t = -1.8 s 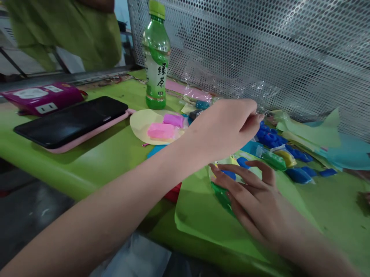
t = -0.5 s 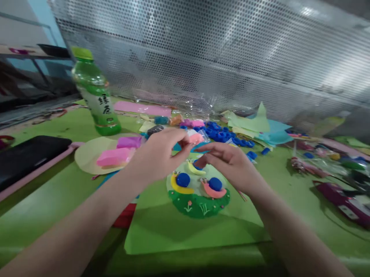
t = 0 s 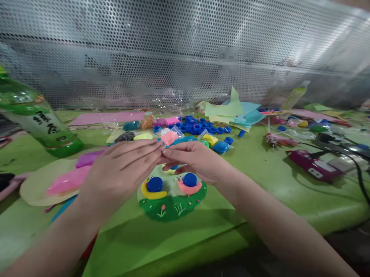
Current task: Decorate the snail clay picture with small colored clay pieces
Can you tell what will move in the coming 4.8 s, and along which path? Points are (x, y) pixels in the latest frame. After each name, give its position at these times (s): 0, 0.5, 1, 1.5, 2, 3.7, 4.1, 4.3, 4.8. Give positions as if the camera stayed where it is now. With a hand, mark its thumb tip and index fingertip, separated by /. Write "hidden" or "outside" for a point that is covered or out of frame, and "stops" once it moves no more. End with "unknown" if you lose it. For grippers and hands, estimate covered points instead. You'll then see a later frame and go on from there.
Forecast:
left hand: (149, 164)/(170, 150) (154, 160)/(163, 137) (143, 146)/(138, 137) (119, 137)/(121, 139) (115, 137)/(120, 134) unknown
right hand: (161, 152)/(158, 158) (160, 158)/(162, 157) (160, 158)/(163, 163) (175, 209)/(169, 215) (171, 221)/(167, 223) (175, 212)/(189, 173) (190, 239)/(171, 212) (181, 239)/(166, 211) (180, 238)/(166, 214)

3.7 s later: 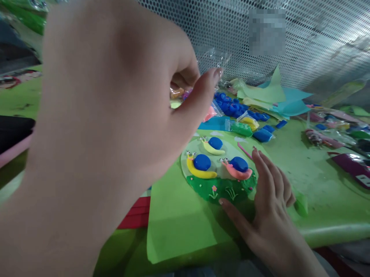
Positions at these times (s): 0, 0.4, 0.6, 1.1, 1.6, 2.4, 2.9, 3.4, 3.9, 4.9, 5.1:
bag of bright pink clay: (95, 141) (95, 141) (95, 141) (95, 141) (95, 141) (95, 141) (106, 139) (97, 142) (181, 160) (218, 134) (217, 142)
right hand: (229, 193)/(256, 154) (247, 224)/(251, 196) (239, 222)/(245, 195) (244, 223)/(250, 199) (280, 223)/(348, 201) (227, 122)/(214, 112) (238, 118)/(223, 118) (229, 124)/(217, 130) (215, 150)/(203, 136) (217, 140)/(214, 141) (213, 144)/(212, 150)

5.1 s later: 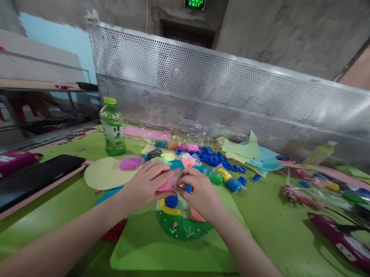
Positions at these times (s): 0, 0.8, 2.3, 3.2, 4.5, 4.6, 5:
bag of bright pink clay: (168, 183) (169, 184) (128, 174) stops
left hand: (175, 192)/(178, 173) (177, 193)/(179, 171) (171, 181)/(176, 160) (170, 180)/(174, 166) (176, 205)/(185, 179) (177, 207)/(186, 181) (169, 213)/(177, 189)
right hand: (177, 186)/(175, 190) (183, 181)/(179, 184) (177, 175)/(176, 191) (178, 170)/(168, 189) (204, 156)/(193, 168) (204, 156)/(194, 169) (203, 157)/(195, 171)

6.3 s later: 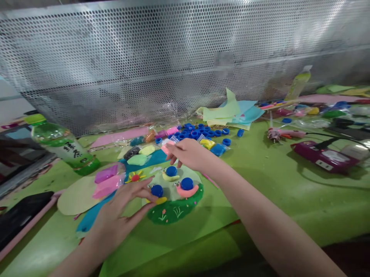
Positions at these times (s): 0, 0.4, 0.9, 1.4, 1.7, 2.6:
left hand: (152, 203)/(155, 184) (198, 177)/(200, 158) (202, 179)/(203, 163) (200, 175)/(205, 164) (199, 179)/(211, 161) (197, 186)/(218, 162)
right hand: (166, 145)/(170, 163) (184, 128)/(184, 143) (187, 124)/(187, 140) stops

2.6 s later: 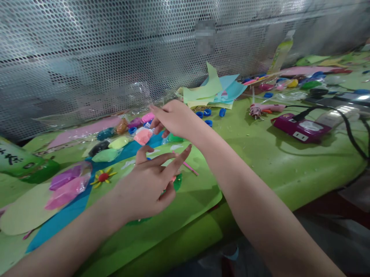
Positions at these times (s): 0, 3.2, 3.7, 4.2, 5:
bag of purple clay: (65, 177) (65, 177) (59, 181) (62, 177) (82, 190)
right hand: (148, 106)/(153, 129) (178, 169)/(182, 156) (178, 170)/(182, 158) (178, 153)/(183, 146) (93, 184)/(81, 190)

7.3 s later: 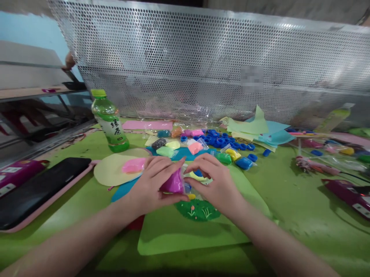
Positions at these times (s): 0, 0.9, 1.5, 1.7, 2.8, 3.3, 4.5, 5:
bag of purple clay: (174, 182) (176, 179) (178, 181) (177, 182) (181, 183) (173, 172) (170, 172) (167, 170)
left hand: (187, 200)/(187, 160) (187, 188)/(186, 153) (186, 190)/(187, 158) (186, 190)/(188, 160) (189, 191)/(191, 159) (184, 180)/(183, 149) (181, 178)/(178, 151) (180, 178)/(175, 155)
right hand: (186, 177)/(186, 176) (187, 179)/(182, 170) (186, 175)/(185, 175) (189, 176)/(187, 177) (191, 179)/(187, 183) (194, 166)/(188, 169) (195, 176)/(190, 174) (192, 166)/(197, 180)

